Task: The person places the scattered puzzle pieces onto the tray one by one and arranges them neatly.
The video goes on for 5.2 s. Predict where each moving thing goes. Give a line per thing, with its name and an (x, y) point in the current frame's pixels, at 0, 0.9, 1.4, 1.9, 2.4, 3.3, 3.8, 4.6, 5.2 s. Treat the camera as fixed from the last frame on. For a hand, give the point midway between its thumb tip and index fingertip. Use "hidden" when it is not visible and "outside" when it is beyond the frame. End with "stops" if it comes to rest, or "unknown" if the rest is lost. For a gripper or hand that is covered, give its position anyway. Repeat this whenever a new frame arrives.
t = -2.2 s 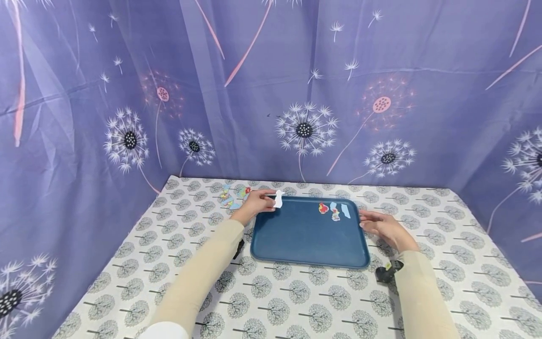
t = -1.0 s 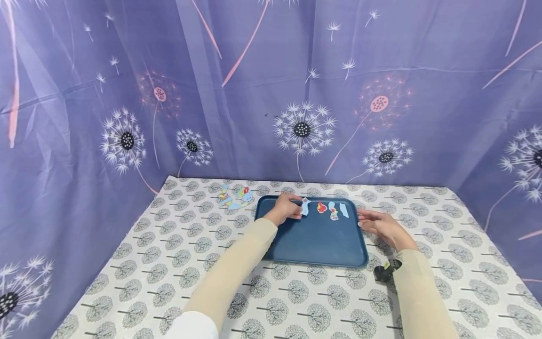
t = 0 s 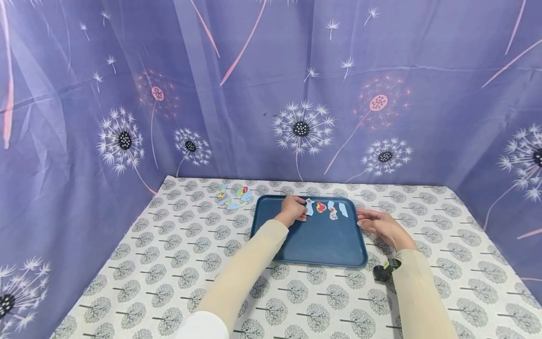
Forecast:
left hand: (309, 207) (307, 205) (297, 194) (275, 187) (245, 189) (233, 200) (236, 206) (239, 211) (239, 205)

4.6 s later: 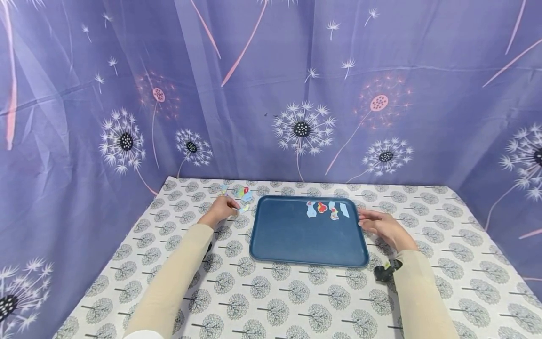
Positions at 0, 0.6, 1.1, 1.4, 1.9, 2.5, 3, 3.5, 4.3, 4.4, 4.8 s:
narrow curved blue-green puzzle piece: (240, 206) (239, 205) (253, 200) (266, 197) (284, 198) (297, 205) (300, 208) stops
left hand: (240, 211) (240, 206) (253, 197) (266, 195) (285, 197) (298, 203) (301, 206) (302, 206) (302, 209) (302, 208) (287, 196)

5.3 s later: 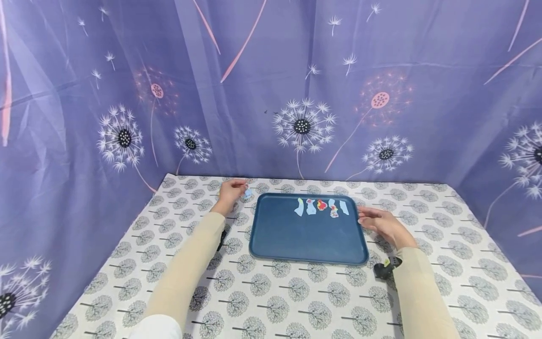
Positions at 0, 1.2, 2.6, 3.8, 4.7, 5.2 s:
wide plain light blue puzzle piece: (247, 194) (249, 193) (253, 192) (286, 197) (289, 204) (289, 205)
left hand: (249, 186) (248, 196) (254, 191) (287, 197) (289, 204) (290, 205)

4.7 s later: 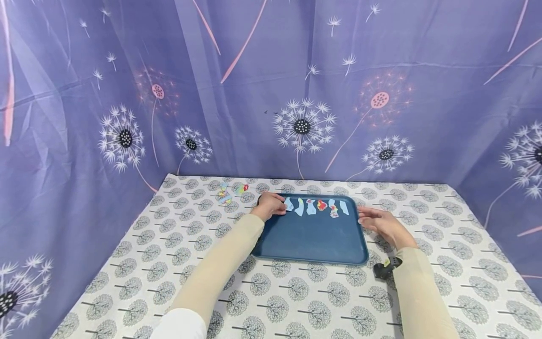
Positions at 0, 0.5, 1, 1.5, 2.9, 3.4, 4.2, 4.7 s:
left hand: (289, 204) (290, 205) (289, 203) (284, 193) (225, 190) (227, 197) (229, 203) (230, 201)

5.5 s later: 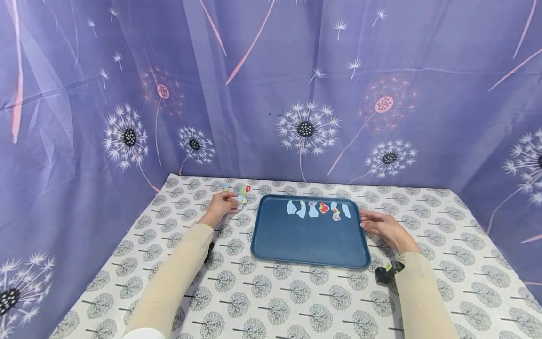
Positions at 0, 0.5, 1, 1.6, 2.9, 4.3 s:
blue puzzle piece with yellow patch: (241, 201) (255, 199) (267, 200) (277, 201) (281, 205) (281, 205)
left hand: (241, 200) (254, 198) (267, 198) (276, 200) (280, 203) (243, 184)

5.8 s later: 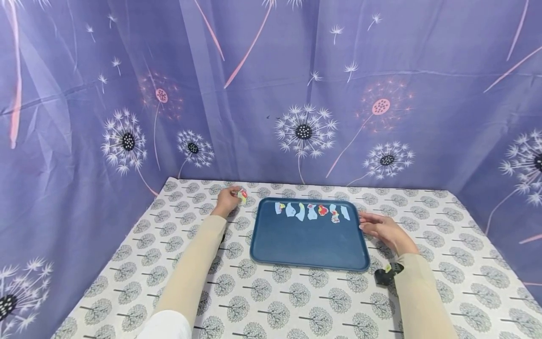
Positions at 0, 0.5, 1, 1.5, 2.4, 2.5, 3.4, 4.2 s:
green and red puzzle piece: (242, 196) (245, 196) (255, 193) (278, 197) (321, 209) (327, 211) (346, 228) (348, 230)
left hand: (243, 194) (245, 193) (255, 191) (276, 194) (321, 208) (326, 210) (346, 225) (349, 228)

